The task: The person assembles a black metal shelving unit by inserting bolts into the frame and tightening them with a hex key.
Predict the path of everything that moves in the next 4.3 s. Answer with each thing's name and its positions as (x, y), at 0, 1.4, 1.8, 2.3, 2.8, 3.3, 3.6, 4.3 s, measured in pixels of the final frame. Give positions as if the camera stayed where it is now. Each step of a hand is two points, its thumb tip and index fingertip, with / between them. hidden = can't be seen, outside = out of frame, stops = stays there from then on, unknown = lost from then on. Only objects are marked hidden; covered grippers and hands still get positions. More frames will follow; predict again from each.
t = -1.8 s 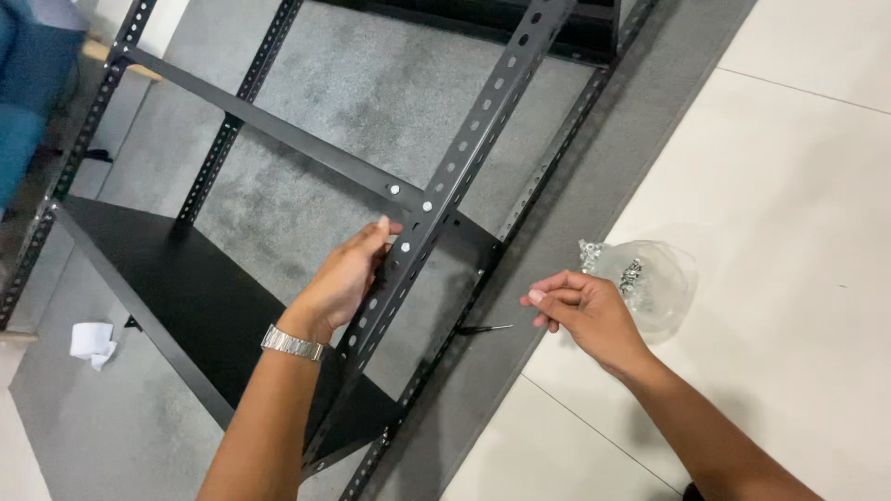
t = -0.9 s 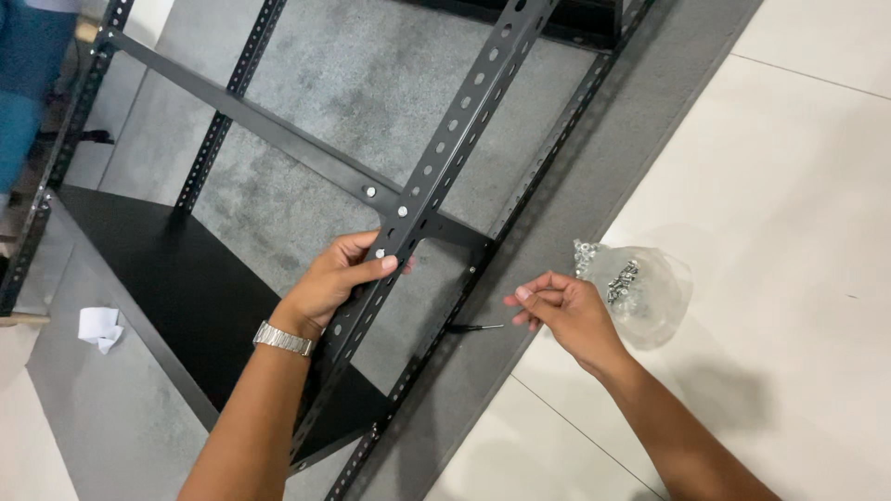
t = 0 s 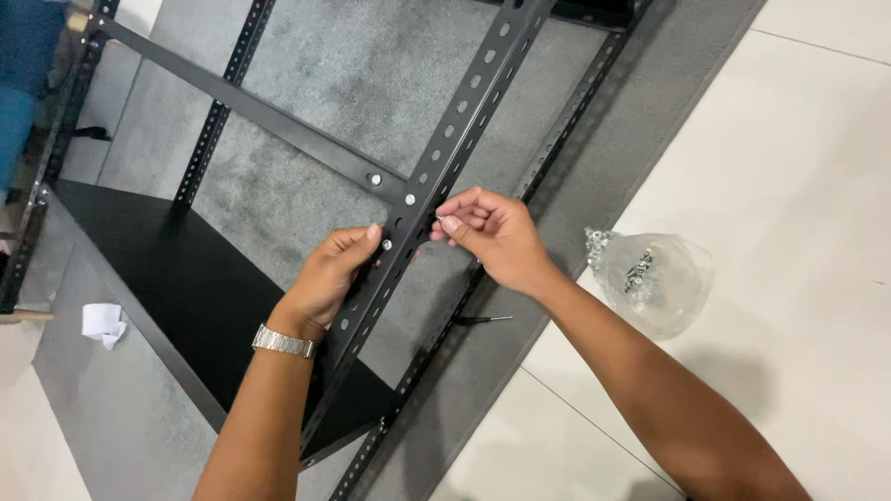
black metal corner bracket: hidden (359, 216) (362, 223) (434, 235) (408, 266) (414, 257) (428, 258) hidden
left hand: (388, 220)/(409, 246) (396, 224)/(391, 225) (401, 215)/(408, 217) (400, 212)/(415, 203) (413, 247)/(422, 205) (416, 257)/(428, 234) (409, 246)/(422, 219) (399, 219)/(413, 217)
right hand: (440, 219)/(436, 206) (440, 213)/(444, 215) (433, 211)/(443, 183) (438, 210)/(446, 195) stops

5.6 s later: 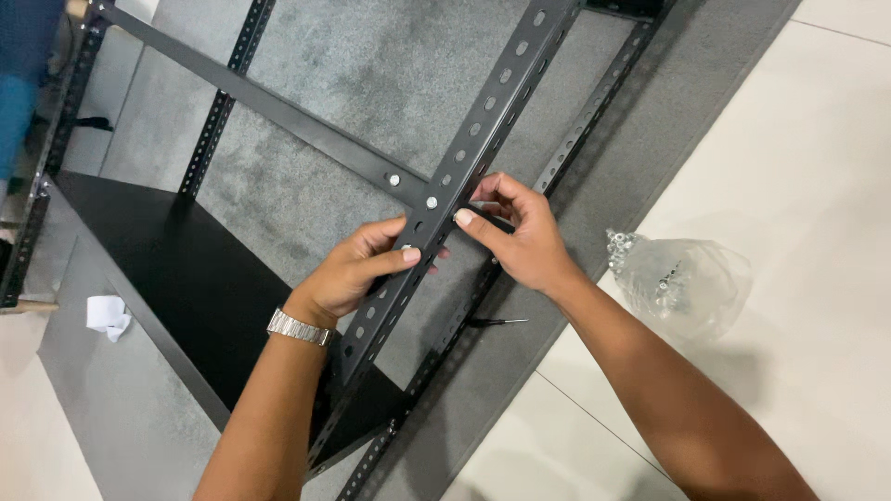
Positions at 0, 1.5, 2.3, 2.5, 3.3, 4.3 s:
left hand: (420, 253)/(440, 225) (427, 264)/(445, 238) (421, 255)/(439, 235) (428, 251)/(448, 227) (445, 242)/(458, 222) (414, 211)/(439, 219)
right hand: (456, 213)/(468, 199) (453, 218)/(469, 223) (646, 272)/(643, 281) (649, 273)/(645, 279) (476, 231)/(471, 221) (482, 218)/(483, 210)

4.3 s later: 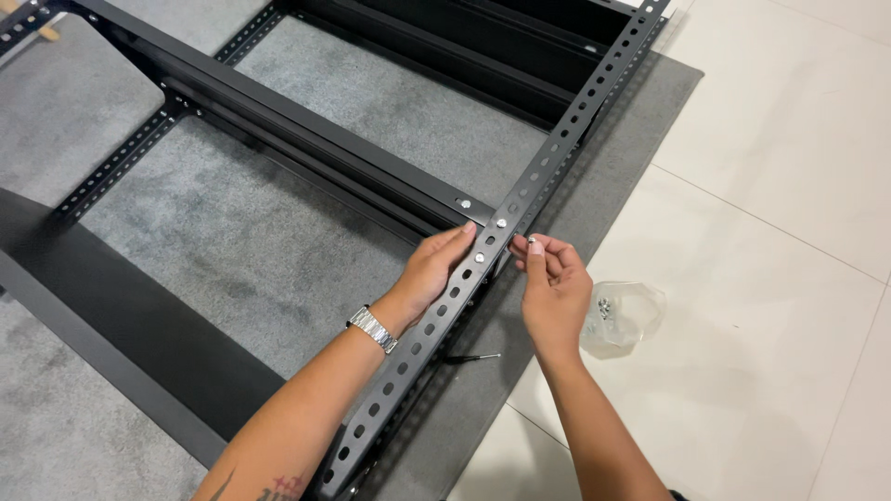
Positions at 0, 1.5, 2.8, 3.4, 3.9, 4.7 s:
small silver nut: (532, 241) (505, 230) hidden hidden hidden hidden
left hand: (473, 234)/(488, 244) (504, 245)/(506, 219) (483, 253)/(487, 244) (495, 246)/(491, 244) (494, 246)/(491, 241) (494, 246)/(484, 243)
right hand: (534, 243)/(529, 239) (503, 231)/(510, 226) (509, 269)/(519, 246) (514, 246)/(532, 238) (506, 246)/(512, 230) (505, 245)/(507, 232)

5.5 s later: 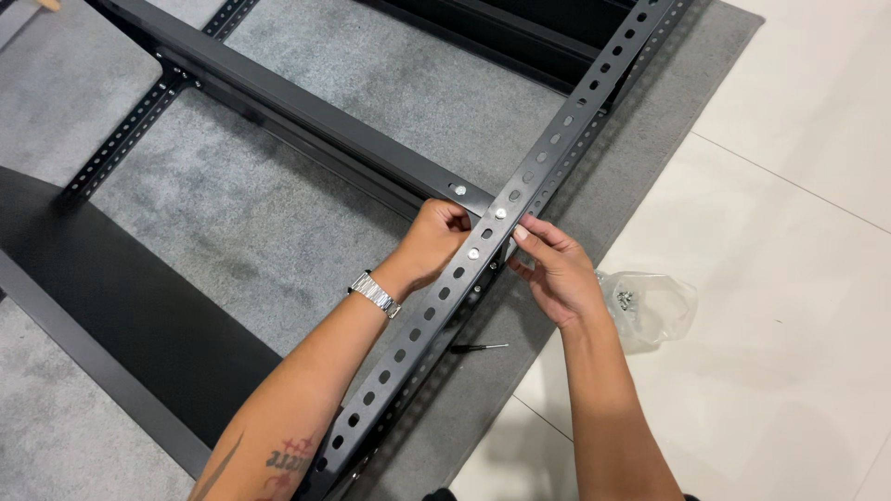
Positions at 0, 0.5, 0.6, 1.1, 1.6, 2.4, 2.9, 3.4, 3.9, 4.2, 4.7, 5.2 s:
left hand: (501, 235)/(490, 236) (500, 232)/(487, 229) (503, 236)/(491, 231) (499, 234)/(485, 232) (506, 230)/(494, 227) (506, 232)/(507, 222) (503, 230)/(499, 224) (508, 232)/(503, 226) (504, 228)/(491, 234) (508, 231)/(496, 234) (506, 231)/(491, 238) (509, 227)/(499, 234)
right hand: (513, 233)/(515, 218) (513, 233)/(516, 218) (513, 233)/(517, 217) (513, 232)/(515, 218) (512, 232)/(515, 217) (524, 222)/(523, 225) (522, 218)/(519, 216) (521, 221)/(521, 220) (522, 220)/(520, 220) (520, 221)/(518, 220) (518, 220)/(518, 219) (523, 247)/(518, 246)

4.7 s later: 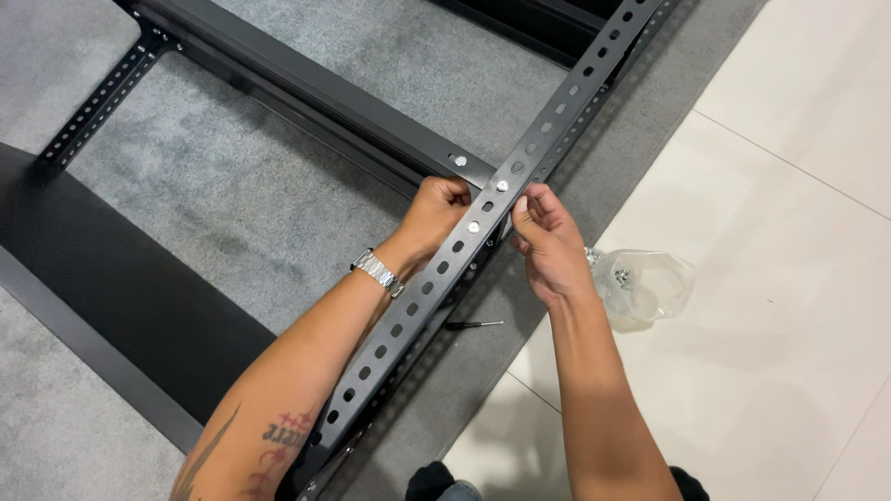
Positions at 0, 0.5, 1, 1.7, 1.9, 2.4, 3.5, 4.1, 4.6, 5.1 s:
small black-handled screwdriver: (472, 324) (472, 324) (526, 286) (568, 232) (571, 235) (562, 227) (558, 219) (562, 225) stops
left hand: (502, 209)/(486, 215) (505, 205)/(494, 212) (497, 202)/(488, 211) (507, 204)/(510, 200) (508, 204)/(511, 200) (507, 205)/(512, 198) (513, 202)/(518, 193) (516, 202)/(524, 191) (518, 208)/(524, 197) (520, 202)/(529, 189)
right hand: (515, 196)/(515, 196) (518, 225)/(514, 224) (507, 292)/(516, 283) (562, 232)/(552, 223) (565, 230)/(556, 223) (552, 218)/(551, 219) (543, 216)/(536, 234) (545, 219)/(556, 234) (550, 220)/(551, 225) (550, 217)/(553, 227)

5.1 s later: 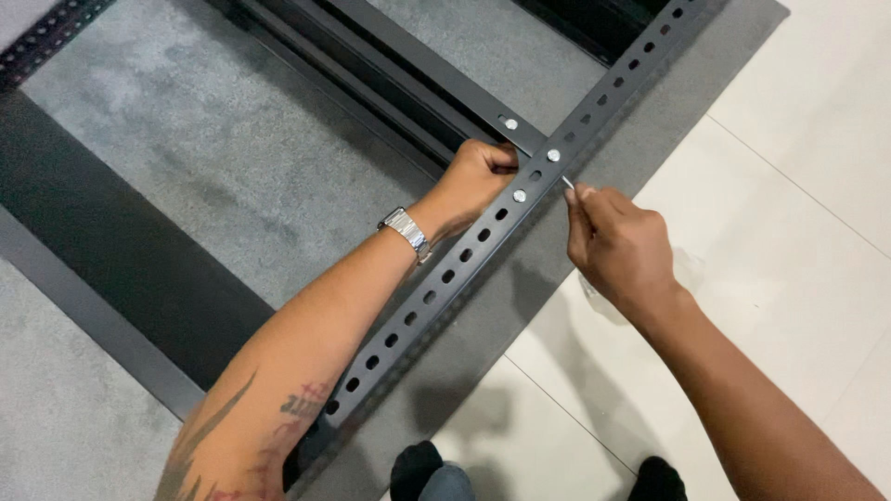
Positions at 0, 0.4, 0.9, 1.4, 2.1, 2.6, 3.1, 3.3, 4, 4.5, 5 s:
small black-handled screwdriver: (583, 203) (582, 204) (582, 204) (580, 205) (582, 202) (574, 203) (572, 210) (584, 206) (625, 202) (544, 303) (620, 329)
left hand: (542, 176)/(554, 163) (547, 176)/(558, 161) (545, 174)/(555, 159) (545, 178)/(553, 162) (546, 173)/(552, 158) (548, 174)/(552, 163) (552, 176)/(554, 164) (541, 175)/(542, 166) (526, 176)/(525, 176) (499, 168)/(503, 176) (652, 142)/(591, 174)
right hand: (576, 192)/(578, 203) (576, 192)/(578, 194) (585, 189)/(589, 206) (577, 180)/(569, 203) (583, 192)/(569, 213) (578, 191)/(568, 212) (577, 189)/(575, 210) (579, 188)/(566, 209) (572, 193)/(569, 215) (527, 306)/(530, 293) (722, 263)/(720, 267)

